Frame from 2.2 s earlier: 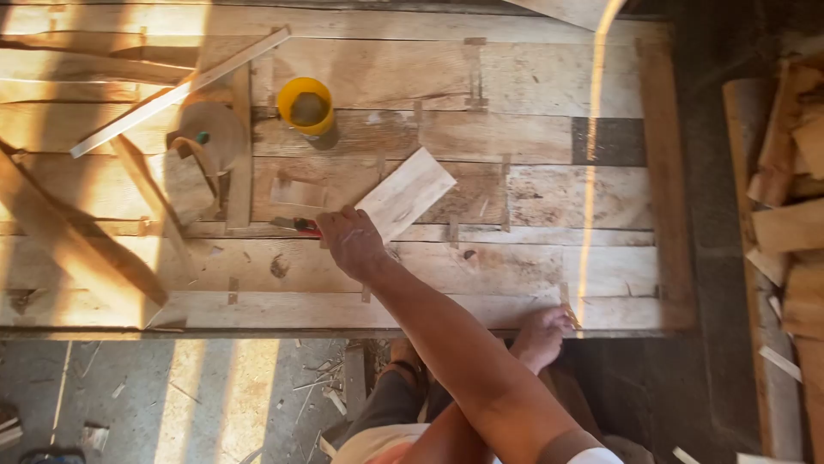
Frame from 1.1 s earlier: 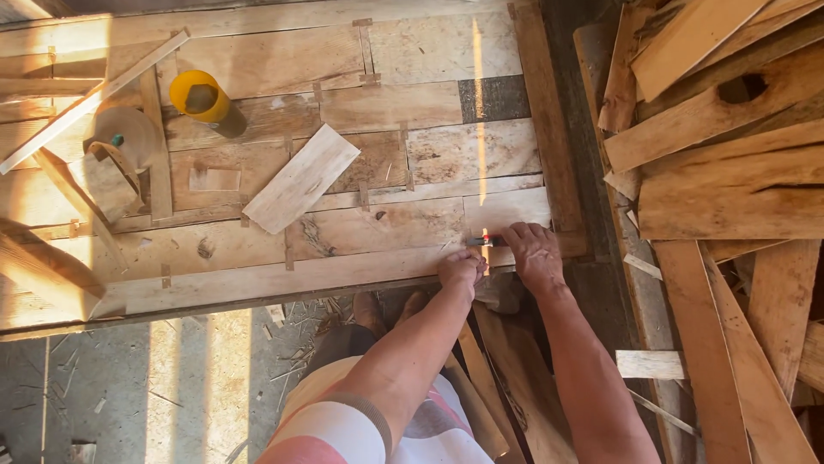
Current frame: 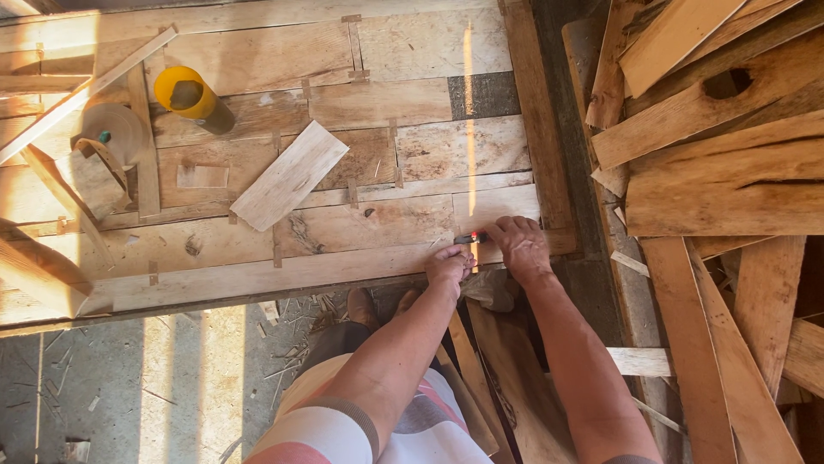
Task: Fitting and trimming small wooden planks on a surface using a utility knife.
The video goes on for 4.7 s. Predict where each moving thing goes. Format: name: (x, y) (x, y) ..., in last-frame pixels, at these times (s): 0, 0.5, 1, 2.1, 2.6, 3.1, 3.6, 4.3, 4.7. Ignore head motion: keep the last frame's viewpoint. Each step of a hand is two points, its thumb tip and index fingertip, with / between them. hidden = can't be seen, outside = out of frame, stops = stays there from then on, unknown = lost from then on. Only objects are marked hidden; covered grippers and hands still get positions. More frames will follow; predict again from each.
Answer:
red utility knife: (478, 238) (492, 232) hidden (444, 220) stops
strip of brown paper tape: (472, 258) (452, 248) (428, 218) (548, 232) (549, 219) (547, 215) stops
left hand: (468, 252)/(466, 249) (459, 253)/(457, 247) (430, 223)/(422, 212) (541, 246)/(525, 220) (520, 231)/(533, 216) (526, 233)/(542, 216) (531, 239)/(547, 211) stops
right hand: (505, 238)/(487, 227) (511, 237)/(502, 223) (443, 236)/(440, 220) (565, 229)/(563, 229) (559, 212)/(558, 210) (552, 210)/(551, 207) (550, 211)/(549, 208) (546, 208)/(551, 205) (544, 202)/(553, 203)

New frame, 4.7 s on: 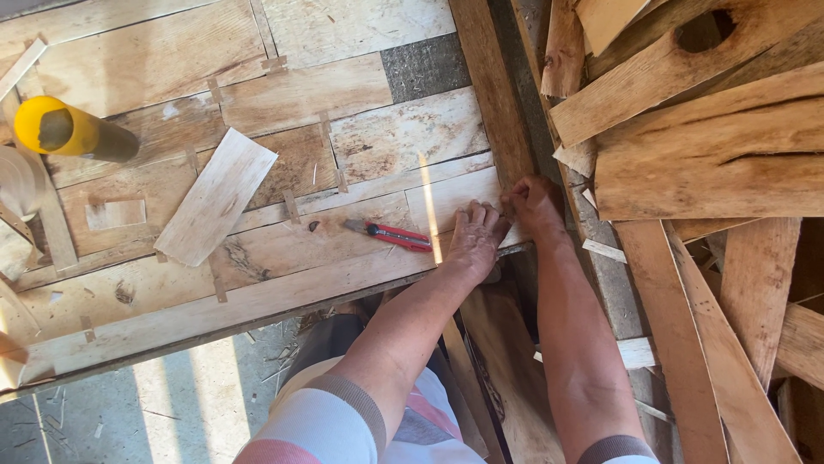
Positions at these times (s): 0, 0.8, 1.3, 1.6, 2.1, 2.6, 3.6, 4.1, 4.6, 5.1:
red utility knife: (391, 236) (391, 236) (391, 236) (391, 236) (386, 241) (360, 254) (330, 266) (320, 262) (276, 277) (38, 287)
roll of brown paper tape: (13, 182) (13, 182) (13, 182) (13, 182) (13, 182) (13, 182) (13, 182) (13, 182) (56, 221) (54, 209)
left hand: (491, 249)/(507, 215) (494, 255)/(494, 213) (481, 270)/(487, 224) (481, 274)/(487, 228) (425, 247)/(438, 232) (383, 279)/(390, 269) (227, 316)/(208, 304) (34, 297)/(26, 289) (37, 261)/(23, 265) (36, 285)/(34, 272)
right hand: (505, 197)/(515, 197) (512, 218)/(528, 209) (536, 164)/(518, 185) (523, 167)/(505, 185) (534, 165)/(523, 177) (438, 202)/(420, 223) (339, 277)/(344, 262) (327, 286)/(330, 265) (276, 298)/(284, 280) (38, 292)/(7, 282)

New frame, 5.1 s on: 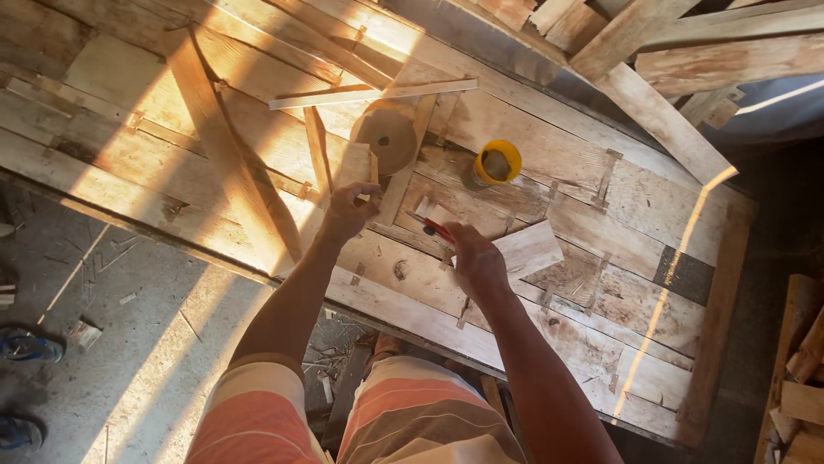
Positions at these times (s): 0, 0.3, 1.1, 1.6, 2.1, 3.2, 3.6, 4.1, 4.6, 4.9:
red utility knife: (439, 231) (399, 213) (426, 265) hidden hidden (497, 287) stops
roll of brown paper tape: (384, 140) (385, 134) (402, 140) stops
strip of brown paper tape: hidden hidden (373, 178) (414, 243) (435, 254) (510, 173) (507, 167) (514, 182) (532, 183) (525, 175)
left hand: (378, 201)/(380, 189) (378, 216)/(382, 197) (367, 224)/(355, 172) (416, 234)/(371, 182) (439, 251)/(415, 209) (498, 154)/(487, 122) (520, 177)/(465, 157) (517, 176)/(471, 164) (517, 173)/(468, 161) (520, 146)/(512, 145)
right hand: (453, 242)/(448, 222) (427, 223)/(411, 207) (440, 278)/(434, 257) (420, 251)/(411, 238) (436, 256)/(431, 264) (517, 183)/(541, 184) (516, 182)/(541, 182) (523, 187)/(545, 185) (550, 190)/(568, 186) (540, 184)/(555, 176)

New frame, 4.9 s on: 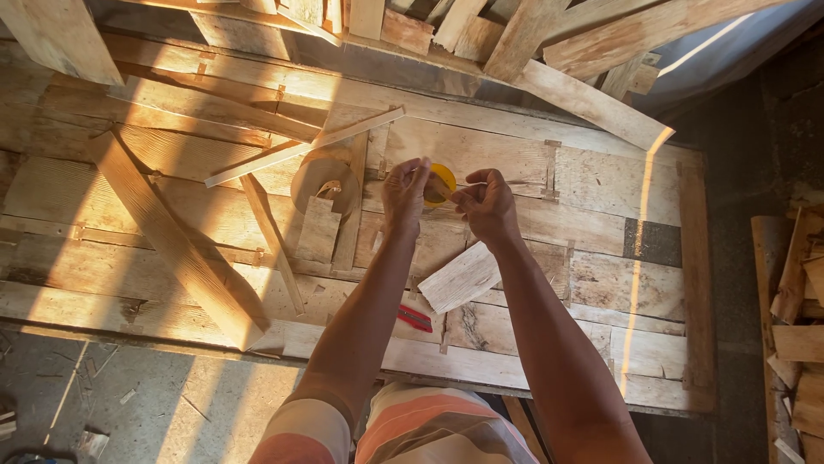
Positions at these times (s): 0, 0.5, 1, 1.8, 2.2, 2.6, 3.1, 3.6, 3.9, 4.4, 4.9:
red utility knife: (411, 317) (411, 317) (411, 317) (411, 317) (411, 317) (411, 317) (411, 317) (380, 328) (436, 332) (685, 400) (751, 403)
strip of brown paper tape: (440, 187) (441, 193) (433, 189) (401, 164) (426, 194) (422, 190) (343, 180) (324, 293) (346, 313) (536, 329) (598, 350)
left hand: (426, 162)/(422, 161) (427, 180)/(421, 180) (422, 183)/(419, 165) (404, 144)/(401, 146) (413, 177)/(412, 180) (413, 183)/(405, 178) (345, 184)/(340, 183) (309, 278)/(300, 273) (338, 288)/(327, 278) (545, 346)/(527, 316) (607, 356)/(591, 333)
right hand: (455, 192)/(467, 180) (454, 197)/(471, 190) (432, 226)/(428, 181) (437, 222)/(443, 185) (432, 229)/(445, 184) (428, 230)/(424, 184) (413, 267)/(407, 264) (383, 327)/(386, 313) (412, 320)/(416, 308) (552, 350)/(550, 338) (619, 361)/(615, 359)

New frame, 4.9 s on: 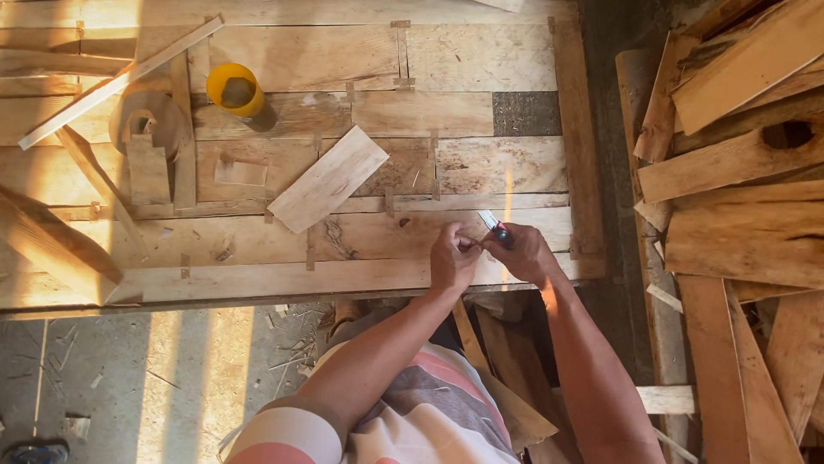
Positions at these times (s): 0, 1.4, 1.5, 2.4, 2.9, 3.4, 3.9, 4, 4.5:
red utility knife: (500, 232) (499, 193) (502, 191) (499, 191) (519, 213) (514, 217) (512, 218) (516, 219) (508, 201)
strip of brown paper tape: (471, 240) (494, 219) (493, 219) (493, 216) (489, 227) (489, 229) (488, 231) (489, 232) (465, 236)
left hand: (483, 245)/(467, 225) (491, 221)/(494, 227) (491, 218)/(495, 228) (493, 214)/(495, 226) (490, 226)/(490, 230) (492, 224)/(492, 227) (489, 224)/(490, 226) (487, 224)/(488, 226) (460, 224)/(462, 225)
right hand: (487, 244)/(488, 245) (492, 206)/(500, 199) (493, 207)/(502, 201) (491, 208)/(504, 197) (522, 223)/(512, 203) (517, 223)/(508, 209) (516, 222)/(507, 210) (520, 223)/(511, 210) (490, 208)/(510, 202)

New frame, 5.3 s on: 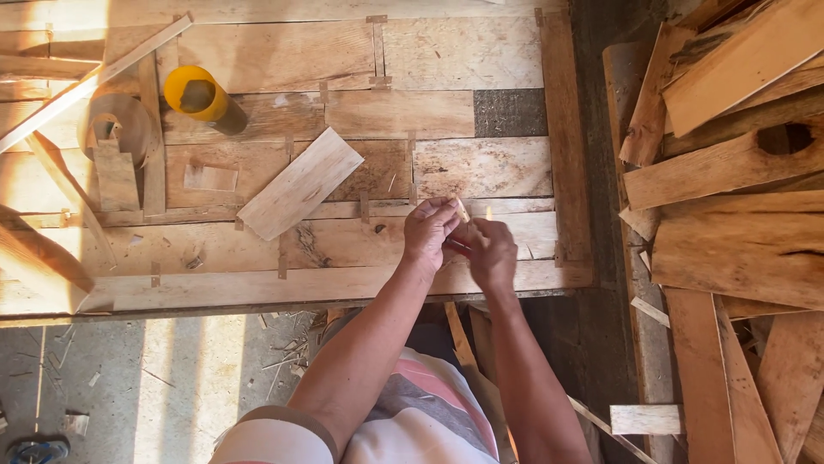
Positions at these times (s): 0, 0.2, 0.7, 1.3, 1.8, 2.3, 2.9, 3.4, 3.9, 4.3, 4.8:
strip of brown paper tape: (469, 222) (484, 220) (537, 238) (581, 213) (558, 191) (557, 198) (554, 198) (553, 203) (553, 204) (554, 203) (553, 196)
left hand: (453, 202)/(451, 201) (478, 212)/(476, 212) (522, 235)/(513, 221) (532, 246)/(549, 206) (536, 251)/(547, 201) stops
right hand: (467, 236)/(471, 227) (503, 222)/(495, 217) (555, 236)/(553, 234) (588, 220)/(587, 221) (563, 195)/(564, 195) (561, 197)/(566, 202) (559, 196)/(568, 202) (557, 202)/(569, 210) (556, 205)/(569, 209) (559, 204)/(571, 210) (557, 184)/(573, 204)

